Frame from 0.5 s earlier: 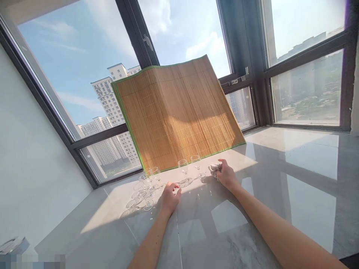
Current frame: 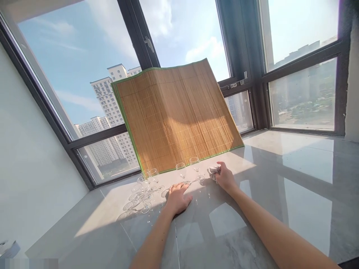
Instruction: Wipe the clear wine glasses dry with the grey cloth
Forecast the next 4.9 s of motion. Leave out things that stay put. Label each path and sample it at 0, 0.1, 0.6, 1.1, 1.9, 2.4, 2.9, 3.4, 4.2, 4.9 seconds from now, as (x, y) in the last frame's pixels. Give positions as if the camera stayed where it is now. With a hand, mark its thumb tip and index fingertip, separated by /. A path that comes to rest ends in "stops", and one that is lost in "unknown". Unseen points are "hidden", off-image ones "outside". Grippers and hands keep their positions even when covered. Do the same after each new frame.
grey cloth: (214, 171) (213, 172) (214, 172) (213, 172) (213, 170) (213, 172) (206, 175) (156, 205) (175, 182) (174, 184)
clear wine glass: (181, 171) (180, 174) (160, 187) (155, 184) stops
clear wine glass: (195, 164) (195, 164) (195, 164) (195, 164) (195, 165) (164, 191) (157, 194) (155, 199) (153, 193) (166, 183)
left hand: (191, 197)/(190, 185) (192, 202)/(190, 190) (174, 215)/(171, 203) (169, 202)/(163, 195) (208, 188)/(206, 179) (180, 219)/(178, 205) (167, 212)/(166, 215) (157, 209)/(158, 216) (158, 204)/(152, 199) (164, 193)/(165, 189)
right hand: (218, 173)/(216, 163) (218, 173)/(216, 164) (217, 173)/(216, 163) (217, 173)/(216, 164) (218, 173)/(216, 163) (218, 173)/(216, 163) (209, 176)/(207, 162) (172, 206)/(163, 194) (180, 182)/(177, 171) (177, 185)/(176, 173)

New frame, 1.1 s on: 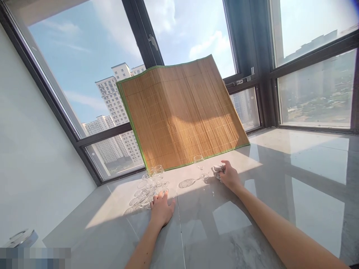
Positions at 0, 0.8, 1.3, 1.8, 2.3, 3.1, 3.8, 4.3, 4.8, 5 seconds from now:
grey cloth: (218, 170) (218, 168) (218, 171) (210, 174) (163, 201) (180, 180) (178, 182) (171, 185) (181, 182) (181, 187)
clear wine glass: (199, 163) (199, 163) (169, 189) (162, 191) (160, 195) (157, 190) (170, 181) (173, 186) (175, 186) (174, 190)
left hand: (173, 199)/(167, 192) (213, 186)/(211, 177) (185, 216)/(182, 202) (172, 209)/(170, 212) (162, 205)/(163, 212) (163, 200)/(157, 195) (168, 190)/(169, 186) (167, 194)/(169, 192) (165, 196)/(169, 192) (163, 197)/(169, 193)
right hand: (222, 172)/(221, 162) (223, 171)/(220, 162) (223, 172)/(221, 162) (214, 174)/(211, 160) (178, 203)/(169, 190) (184, 180)/(182, 169) (182, 183)/(181, 171) (176, 188)/(172, 174) (187, 184)/(180, 171) (183, 189)/(179, 175)

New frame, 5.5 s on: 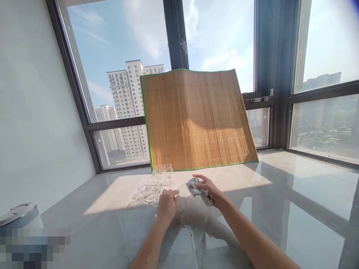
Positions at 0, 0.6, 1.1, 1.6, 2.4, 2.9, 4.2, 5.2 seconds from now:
grey cloth: (196, 188) (191, 188) (195, 183) (193, 191) (184, 204) (179, 213) (194, 189) (199, 185)
clear wine glass: (154, 189) (154, 189) (154, 189) (154, 189) (152, 187) (155, 185) (168, 184) (170, 185)
clear wine glass: (186, 191) (183, 182) (176, 184) (179, 184) (180, 183) (181, 182) (204, 170) (205, 169)
left hand: (174, 198)/(180, 193) (183, 189)/(184, 196) (182, 193)/(182, 197) (181, 199)/(181, 200) (153, 190)/(143, 186) (159, 192)/(154, 188) (170, 193)/(169, 188) (172, 194)/(171, 188)

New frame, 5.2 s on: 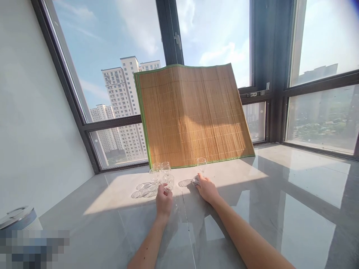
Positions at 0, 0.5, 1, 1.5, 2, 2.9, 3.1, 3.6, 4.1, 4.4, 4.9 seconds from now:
grey cloth: (197, 182) (193, 182) (181, 188) (194, 181) (187, 188) (186, 187) (190, 190) (190, 192) (185, 188) (187, 193) (197, 177)
clear wine glass: (168, 182) (175, 182) (179, 188) (187, 188) (184, 189) (183, 189) (185, 191) (184, 192) (182, 190) (182, 191) (174, 183)
left hand: (170, 191)/(168, 185) (174, 193)/(176, 191) (175, 194)/(176, 198) (177, 195)/(180, 197) (173, 198)/(177, 196) (173, 196)/(177, 195) (175, 198)/(180, 196) (174, 199)/(178, 198) (172, 197)/(176, 192) (173, 198)/(178, 196) (175, 189)/(175, 197)
right hand: (199, 185)/(198, 174) (198, 188)/(193, 174) (187, 193)/(182, 173) (201, 187)/(194, 169) (193, 189)/(188, 175) (190, 181)/(189, 175) (192, 181)/(194, 174) (193, 186)/(192, 178) (191, 192)/(186, 180) (193, 194)/(187, 182) (199, 179)/(200, 171)

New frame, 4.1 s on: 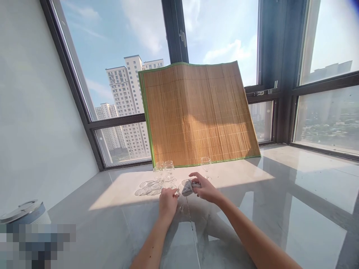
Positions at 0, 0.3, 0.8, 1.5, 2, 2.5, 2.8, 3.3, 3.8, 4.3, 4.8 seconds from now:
grey cloth: (188, 188) (190, 192) (201, 177) (185, 197) (190, 194) (188, 195) (188, 197) (191, 195) (191, 223) (192, 221) (190, 217)
clear wine glass: (185, 189) (185, 190) (177, 182) (169, 178) (164, 179) (174, 182) (178, 184) (185, 180) stops
left hand: (176, 196)/(179, 191) (176, 197)/(181, 195) (179, 188)/(178, 196) (177, 182)/(175, 192) (175, 185)/(175, 193) (178, 190)/(180, 191) (182, 194)/(183, 198) (168, 191)/(172, 189) (172, 195)/(175, 184) (174, 197)/(176, 189) (174, 197)/(176, 190)
right hand: (195, 191)/(190, 179) (197, 193)/(191, 181) (203, 178)/(204, 170) (187, 197)/(187, 184) (192, 191)/(192, 178) (190, 193)/(187, 172) (191, 195)/(187, 172) (196, 192)/(197, 177) (189, 210)/(179, 193) (189, 214)/(179, 193) (188, 209)/(179, 192)

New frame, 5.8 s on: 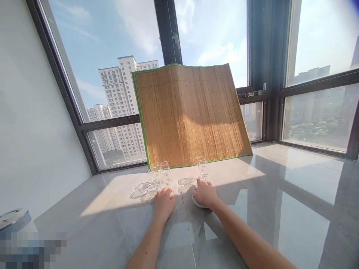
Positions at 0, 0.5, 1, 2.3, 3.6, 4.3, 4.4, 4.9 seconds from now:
grey cloth: (198, 201) (198, 198) (198, 197) (197, 201) (180, 187) (194, 177) (191, 179) (190, 177)
clear wine glass: (164, 176) (164, 176) (164, 176) (163, 177) (175, 186) (182, 178) (180, 179) (179, 186)
left hand: (171, 197)/(173, 192) (171, 197)/(173, 192) (171, 197)/(173, 192) (172, 197)/(173, 192) (171, 194)/(175, 196) (174, 187)/(176, 190) (174, 187)/(175, 191) (168, 194)/(172, 193)
right hand: (196, 191)/(197, 182) (197, 189)/(197, 182) (197, 188)/(197, 180) (195, 190)/(197, 185) (187, 191)/(181, 182) (199, 182)/(197, 172) (195, 182)/(194, 173) (193, 182)/(192, 172)

